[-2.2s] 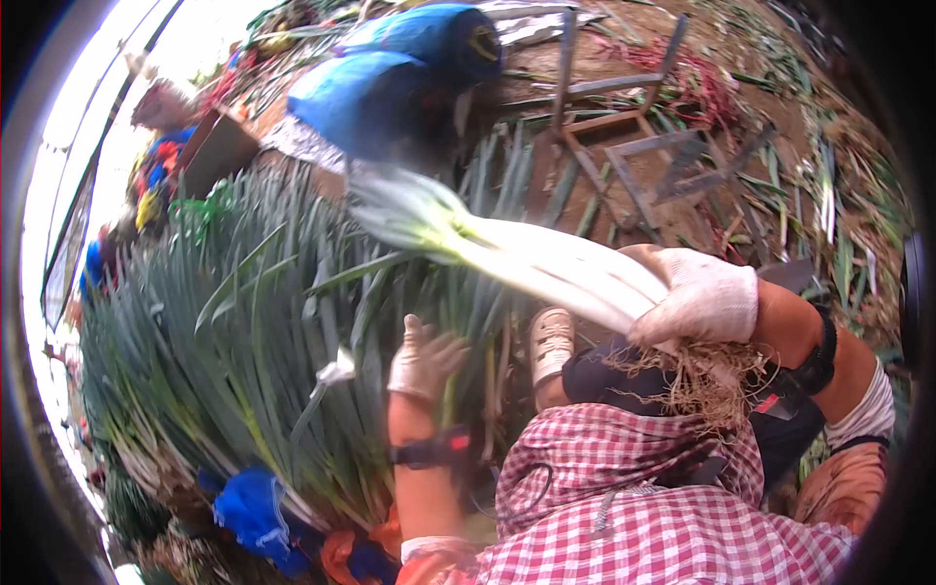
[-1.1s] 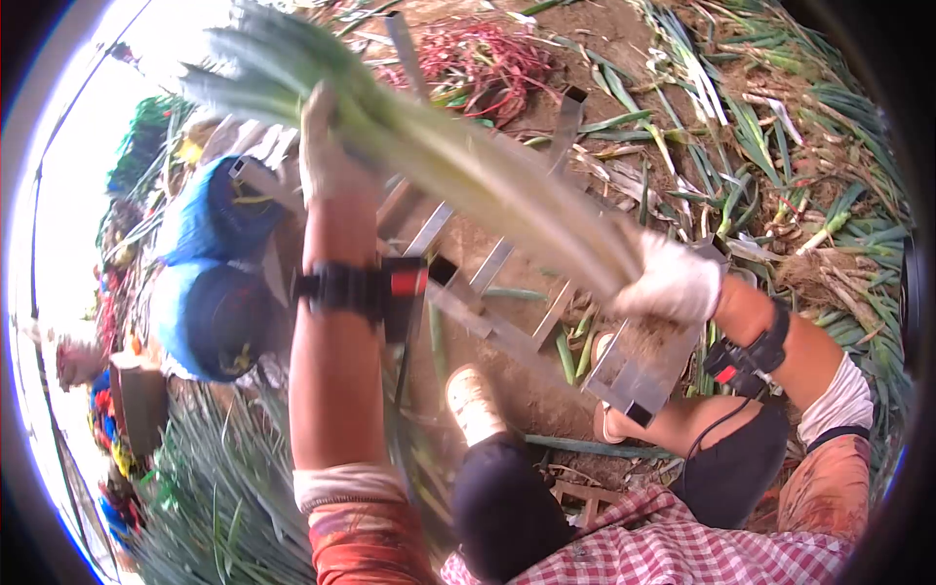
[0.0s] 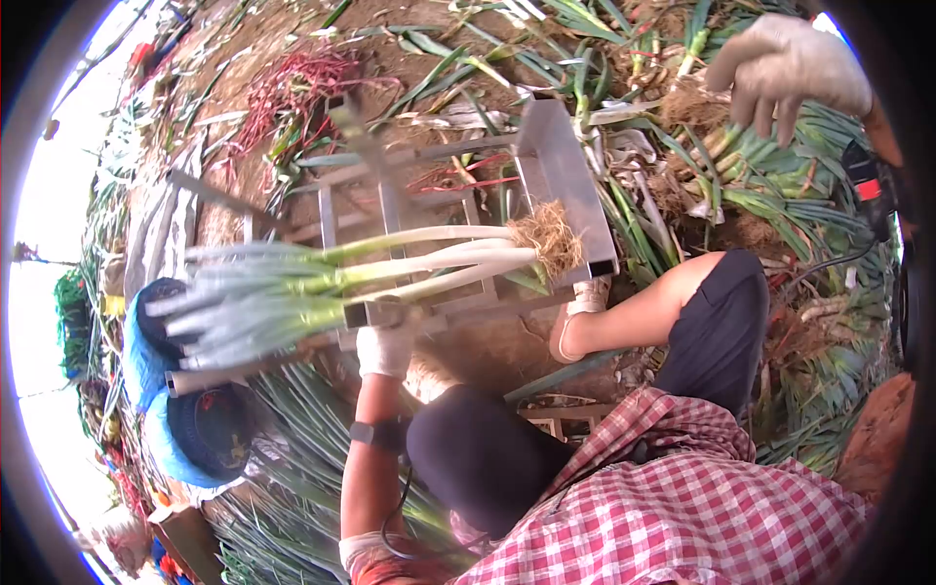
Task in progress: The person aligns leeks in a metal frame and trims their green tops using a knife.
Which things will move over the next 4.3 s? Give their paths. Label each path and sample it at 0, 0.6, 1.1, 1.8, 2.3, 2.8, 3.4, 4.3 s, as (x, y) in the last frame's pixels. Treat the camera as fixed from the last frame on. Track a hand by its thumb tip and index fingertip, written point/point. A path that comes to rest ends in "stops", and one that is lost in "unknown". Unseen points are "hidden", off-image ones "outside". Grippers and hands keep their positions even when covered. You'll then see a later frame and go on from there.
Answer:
bunch of four leeks: (358, 275) (358, 275) (362, 311) (372, 306) (367, 306) (367, 292) stops
metal frame: (409, 234) (419, 248) (404, 259) (410, 250) stops
left hand: (415, 308)/(405, 309) (392, 351)/(384, 333) (412, 331)/(384, 285) (381, 311)/(363, 292) (349, 292)/(331, 282) (351, 254)/(336, 219) (366, 361)/(343, 306) (384, 331)/(364, 297)
right hand: (743, 84)/(723, 84) (591, 200)/(616, 199) (598, 200)/(612, 195) (583, 190)/(577, 164) (488, 248)/(477, 228) (479, 268)/(464, 252) (495, 237)/(491, 231) (493, 267)/(487, 241)

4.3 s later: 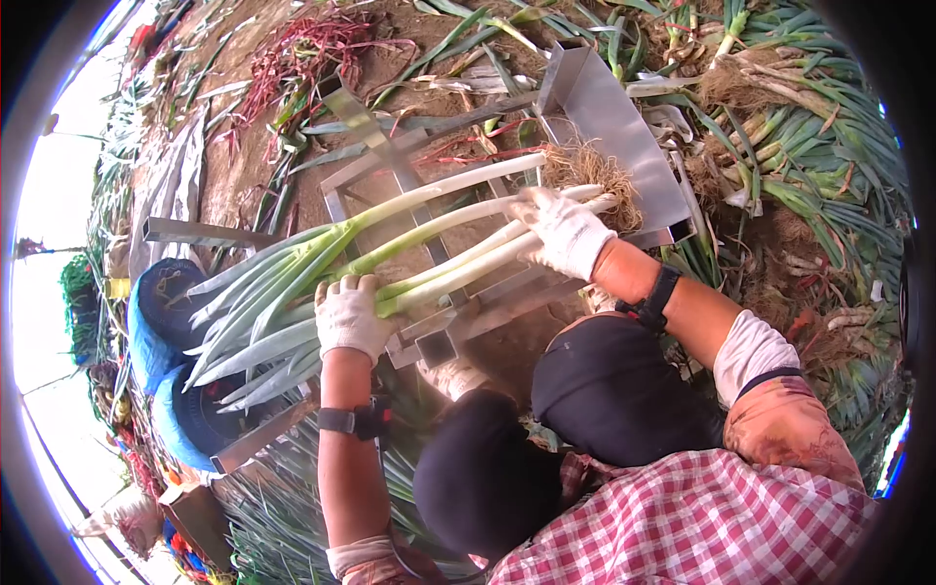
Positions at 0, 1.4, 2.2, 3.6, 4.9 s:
bunch of four leeks: (380, 271) (369, 279) (404, 280) (393, 288) (415, 291)
left hand: (398, 320)/(374, 282) (399, 330)/(381, 302) (433, 317)/(392, 273) (431, 323)/(394, 280) (392, 275)/(381, 274)
right hand: (523, 251)/(517, 221) (448, 231)/(433, 216) (485, 277)/(480, 237) (493, 224)/(478, 212) (498, 233)/(508, 226)

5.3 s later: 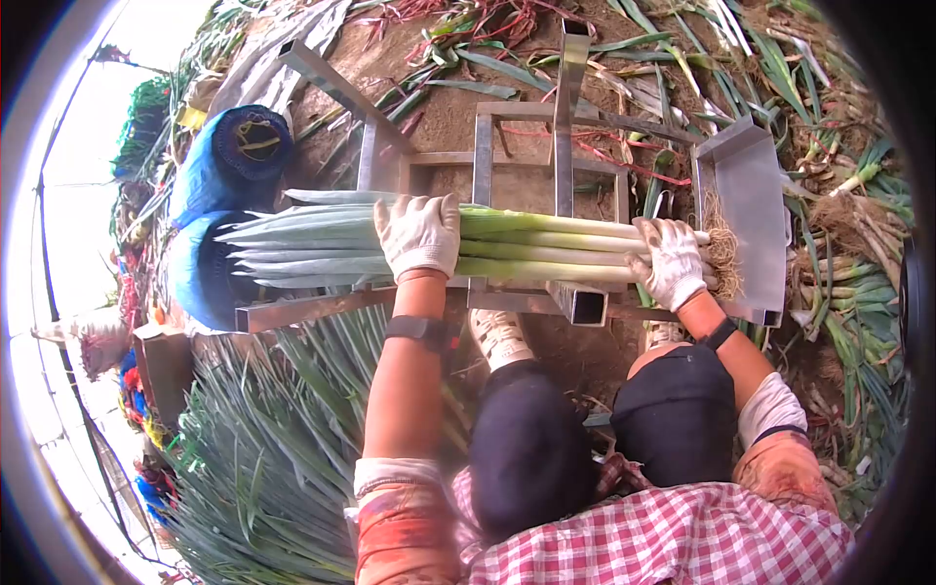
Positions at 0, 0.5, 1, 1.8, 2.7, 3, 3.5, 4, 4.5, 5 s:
leek with bent leaves: hidden hidden hidden (428, 524) (344, 533) outside outside outside outside (436, 55)
single long leek: hidden hidden hidden (423, 530) (346, 531) outside (272, 571) (305, 574) (280, 578) (415, 100)
left hand: (451, 198)/(443, 203) (378, 348)/(369, 321) (472, 505)/(447, 503) (454, 524)/(434, 537) (363, 526)/(350, 514) outside/(208, 578) (232, 543)/(228, 519) (272, 544)/(238, 489) (142, 490)/(119, 429) (161, 171)/(142, 173)
right hand: (630, 258)/(642, 220) (642, 236)/(651, 207) (637, 237)/(638, 207) (654, 250)/(656, 221) (732, 225)/(726, 206) (494, 563)/(466, 488) outside/(413, 567) outside outside/(750, 486) (747, 220)/(700, 134)

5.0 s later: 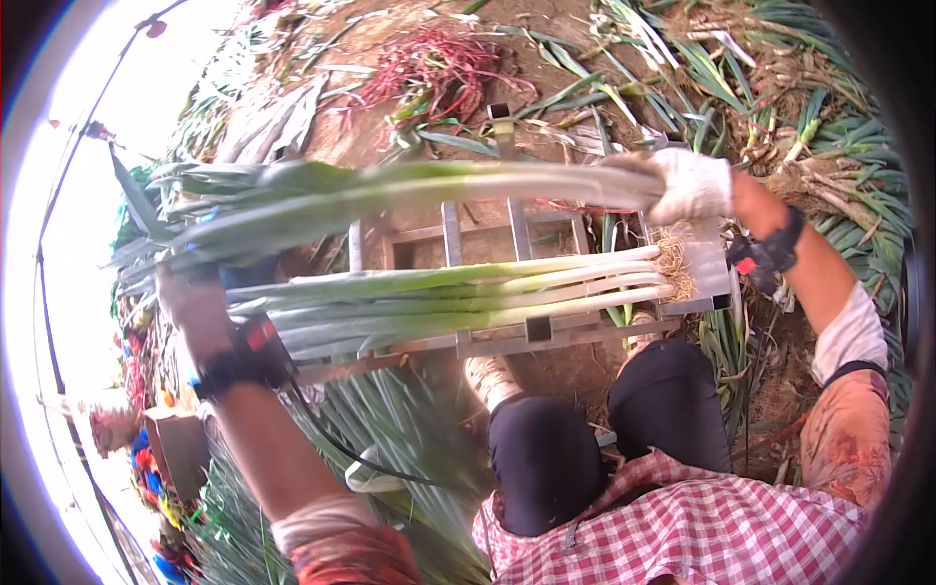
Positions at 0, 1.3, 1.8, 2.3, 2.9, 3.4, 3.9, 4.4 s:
leek with bent leaves: (395, 175) (496, 235) (502, 235) (492, 230) (492, 225) (540, 192) (498, 226) (503, 255)
single long leek: (388, 197) (485, 263) (494, 257) (486, 253) (491, 246) (460, 59) (777, 115) (704, 157)
left hand: (187, 257)/(167, 257) (479, 252)/(461, 230) (477, 257)/(470, 233) (473, 238)/(465, 226) (471, 256)/(467, 230) (342, 87)/(309, 59) (464, 246)/(457, 215) (466, 263)/(484, 247)
right hand: (655, 225)/(608, 169) (582, 253)/(576, 243) (612, 248)/(605, 239) (566, 215)/(556, 197) (565, 245)/(560, 228) (589, 107)/(588, 86) (787, 179)/(796, 164) (634, 265)/(624, 239)

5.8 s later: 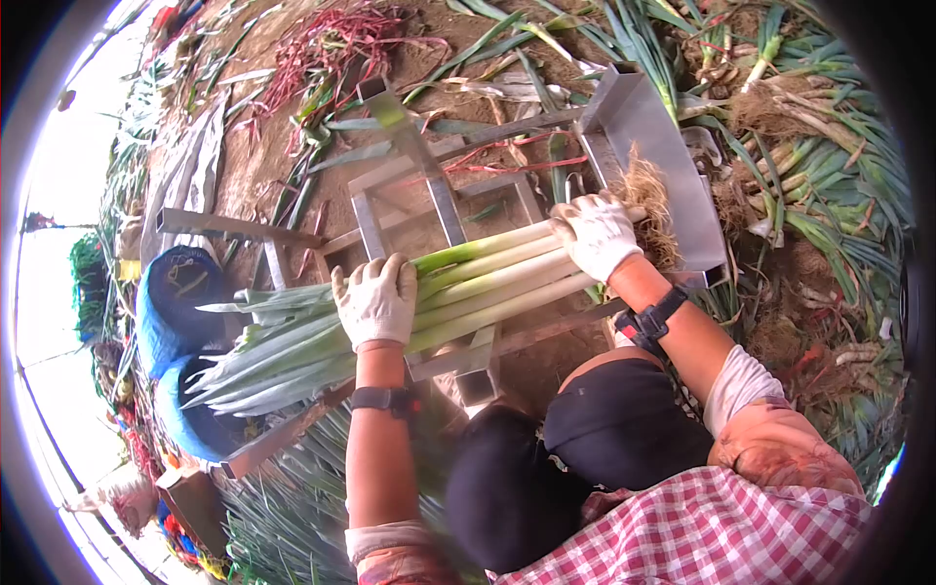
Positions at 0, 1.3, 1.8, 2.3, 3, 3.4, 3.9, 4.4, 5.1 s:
bunch of four leeks: (431, 310) (422, 303) (404, 311) stops
leek with bent leaves: (431, 263) (393, 254) stops
pair of leeks: hidden (431, 572) (482, 537) (471, 550) (384, 571) (359, 554) (381, 577) (378, 581) (406, 562)
slender leek: hidden hidden (488, 525) (480, 541) (419, 577) (424, 581) outside stops
left hand: (409, 267)/(400, 261) (374, 536)/(361, 524) (521, 539)/(489, 549) (504, 560)/(487, 558) (429, 574)/(443, 559) (406, 577)/(419, 558) (387, 534)/(400, 510) (358, 535)/(371, 539) (367, 476)/(372, 478)
right hand: (554, 224)/(562, 216) (561, 188)/(566, 169) (591, 176)/(588, 157) (649, 176)/(643, 167) outside/(457, 566) (469, 583)/(454, 560) outside/(459, 561) outside/(498, 571) outside/(525, 582)

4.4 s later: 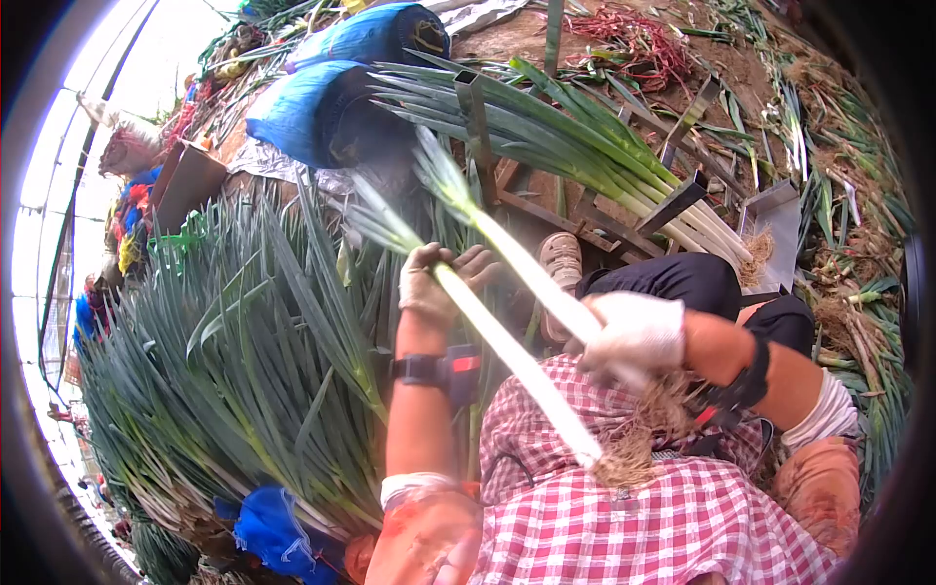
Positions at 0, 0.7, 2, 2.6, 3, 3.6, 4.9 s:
leek with bent leaves: (629, 143) (629, 143) (629, 143) (629, 143) (651, 165) (667, 167) (667, 167)
pair of leeks: (468, 256) (516, 265) (690, 58) (654, 93) (644, 126) (660, 126) (667, 153)
left hand: (433, 246)/(443, 257) (487, 222)/(488, 228) outside (571, 61)/(582, 72) (638, 147)/(627, 145) (633, 129)/(642, 104) (645, 146)/(625, 143)
right hand: (583, 369)/(572, 354) (591, 382)/(600, 375) (775, 200)/(771, 158) (755, 208)/(746, 178) (746, 216)/(733, 189) (740, 223)/(729, 203) (716, 173)/(718, 179)

